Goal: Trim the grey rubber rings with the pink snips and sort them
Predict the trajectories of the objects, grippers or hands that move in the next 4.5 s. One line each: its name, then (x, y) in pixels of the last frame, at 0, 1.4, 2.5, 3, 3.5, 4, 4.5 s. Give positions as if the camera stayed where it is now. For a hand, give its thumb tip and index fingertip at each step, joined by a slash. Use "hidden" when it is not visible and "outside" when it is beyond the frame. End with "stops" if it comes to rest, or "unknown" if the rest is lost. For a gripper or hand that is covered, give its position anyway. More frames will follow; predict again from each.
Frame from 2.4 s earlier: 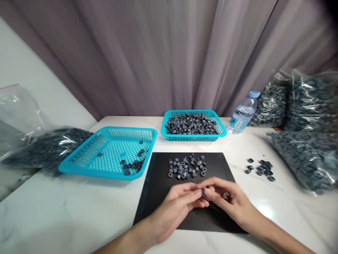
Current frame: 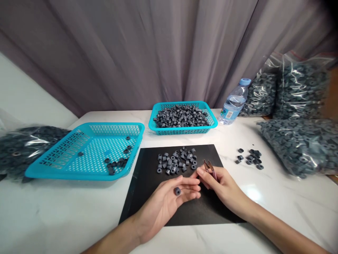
pink snips: (210, 170) (204, 184) (213, 175) (216, 164) (213, 164) stops
grey rubber ring: (177, 191) (183, 192) (193, 185) (192, 185) (194, 188) (196, 200) (193, 199)
left hand: (183, 176)/(198, 183) (168, 164)/(201, 171) (187, 180)/(202, 187) (192, 182)/(201, 186) (192, 182)/(202, 191) (201, 207)/(201, 198) (192, 206)/(197, 200)
right hand: (198, 169)/(192, 183) (186, 187)/(189, 193) (197, 182)/(191, 181) (205, 165)/(194, 166) (203, 167)/(193, 173) (202, 167)/(192, 174) (208, 161)/(203, 167)

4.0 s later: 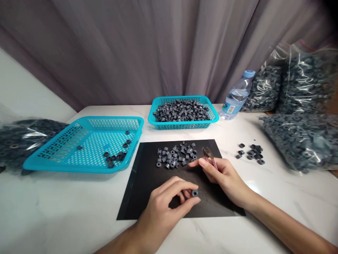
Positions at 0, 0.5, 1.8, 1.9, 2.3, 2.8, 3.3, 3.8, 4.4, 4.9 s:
pink snips: (210, 158) (212, 156) (198, 172) (194, 178) (204, 168) (211, 153) (202, 171) (209, 152) (206, 153) (204, 155)
grey rubber ring: (195, 193) (191, 193) (109, 147) stops
grey rubber ring: hidden hidden (183, 173) (180, 179) (183, 179) (182, 186) stops
grey rubber ring: hidden hidden (206, 151) (206, 151) (206, 151) (198, 163) (190, 176) stops
left hand: (200, 200)/(200, 192) (191, 199)/(196, 193) (183, 184)/(184, 175) (184, 188)/(188, 181) (179, 185)/(186, 178) (184, 189)/(183, 189) (185, 191)/(183, 185) (187, 190)/(186, 180) (215, 221)/(245, 226) (174, 172)/(190, 170)
right hand: (201, 161)/(191, 168) (207, 155)/(202, 161) (193, 169)/(190, 170) (188, 177)/(185, 180) (197, 164)/(194, 169) (209, 153)/(206, 155) (197, 171)/(191, 174) (205, 154)/(202, 157) (204, 156)/(200, 159) (202, 156)/(200, 162)

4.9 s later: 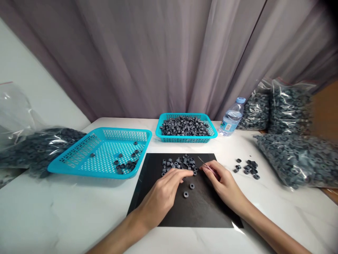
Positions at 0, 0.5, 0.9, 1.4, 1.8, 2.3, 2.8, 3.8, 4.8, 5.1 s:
pink snips: (206, 167) (207, 168) (203, 168) (204, 177) (208, 179) (208, 179) (209, 181) (201, 174) (202, 170) (206, 167)
grey rubber ring: (192, 186) (192, 186) (192, 186) (193, 186) (194, 187) (196, 187) (197, 189) (193, 180) (188, 175) (189, 176)
left hand: (180, 180)/(195, 179) (193, 191)/(190, 183) (192, 189)/(195, 185) (192, 190)/(195, 185) (193, 191)/(197, 187) (193, 192)/(198, 186) (195, 193)/(199, 189) (190, 187)/(191, 181) (190, 180)/(191, 172) (189, 179)/(192, 174)
right hand: (205, 167)/(203, 173) (203, 169)/(203, 174) (203, 170)/(203, 176) (200, 179)/(199, 186) (198, 185)/(202, 191) (200, 184)/(203, 192) (200, 188)/(203, 194) (206, 176)/(195, 176) (207, 172)/(199, 176) (210, 165)/(201, 176)

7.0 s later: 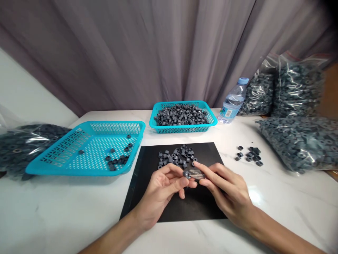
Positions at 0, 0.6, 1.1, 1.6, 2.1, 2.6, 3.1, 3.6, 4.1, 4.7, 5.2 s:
pink snips: (195, 174) (196, 177) (197, 177) (197, 178) (197, 179) (198, 179) (207, 171) (202, 163) (199, 159) stops
grey rubber ring: (184, 189) (184, 189) (184, 189) (184, 189) (184, 189) (184, 189) (184, 189) (184, 189) (184, 189) (185, 185) (190, 186)
grey rubber ring: (187, 174) (188, 177) (189, 178) (189, 179) (189, 180) (189, 180) (193, 185) hidden hidden hidden hidden
left hand: (192, 179)/(183, 177) (191, 179)/(186, 178) (190, 178)/(186, 179) (191, 180)/(188, 180) (191, 180)/(187, 181) (191, 181)/(187, 180) (192, 183)/(188, 185) (117, 150)/(116, 157) (177, 184)/(173, 183) (186, 190)/(193, 185) (191, 190)/(194, 184)
right hand: (205, 181)/(196, 163) (205, 180)/(197, 165) (205, 182)/(199, 166) (204, 182)/(198, 167) (204, 182)/(198, 166) (206, 182)/(200, 167) (214, 174)/(208, 159) (210, 169)/(203, 155) (206, 166)/(199, 153) (206, 166)/(199, 156) (206, 167)/(199, 157)

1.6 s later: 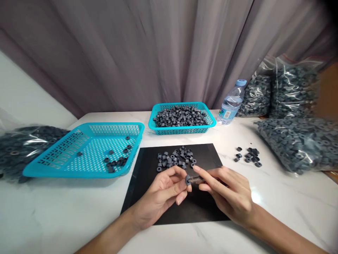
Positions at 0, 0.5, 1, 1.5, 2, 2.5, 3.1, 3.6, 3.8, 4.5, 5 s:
pink snips: (196, 180) (196, 181) (197, 180) (206, 172) (201, 164) (198, 161) (198, 161) (197, 161) (197, 161) (196, 163) (197, 170)
grey rubber ring: (183, 191) (183, 191) (183, 191) (183, 191) (183, 191) (183, 191) (184, 187) (189, 187) (192, 187) stops
grey rubber ring: (188, 181) (188, 182) (188, 182) (192, 187) hidden hidden hidden hidden hidden hidden hidden
left hand: (190, 182)/(187, 182) (190, 181)/(186, 182) (190, 183)/(186, 181) (191, 185)/(187, 187) (116, 152)/(115, 159) (176, 186)/(173, 185) (185, 192)/(192, 187) (190, 192)/(193, 186) (193, 190)/(195, 185) (194, 186)/(197, 185) (194, 192)/(197, 186)
right hand: (203, 184)/(197, 169) (203, 183)/(197, 168) (205, 184)/(199, 168) (213, 176)/(207, 161) (209, 170)/(202, 157) (206, 167)/(198, 154) (205, 167)/(198, 157) (205, 168)/(198, 158) (204, 168)/(197, 159) (202, 169)/(196, 160) (198, 173)/(196, 169)

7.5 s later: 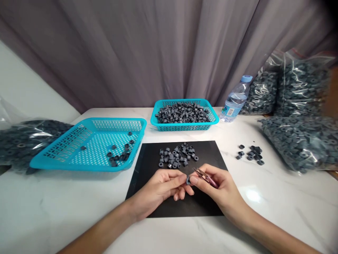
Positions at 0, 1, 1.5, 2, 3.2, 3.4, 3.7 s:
pink snips: (206, 178) (206, 178) (206, 176) (206, 178) (208, 167) (207, 169) (208, 171)
left hand: (190, 176)/(191, 190) (186, 170)/(189, 188) (187, 173)/(188, 186) (188, 170)/(186, 185) (190, 173)/(187, 180) (189, 173)/(187, 178) (190, 176)/(186, 174)
right hand: (192, 179)/(194, 185) (191, 183)/(192, 182) (193, 178)/(194, 181) (190, 182)/(191, 180) (196, 171)/(197, 181) (192, 178)/(194, 183) (192, 178)/(192, 182)

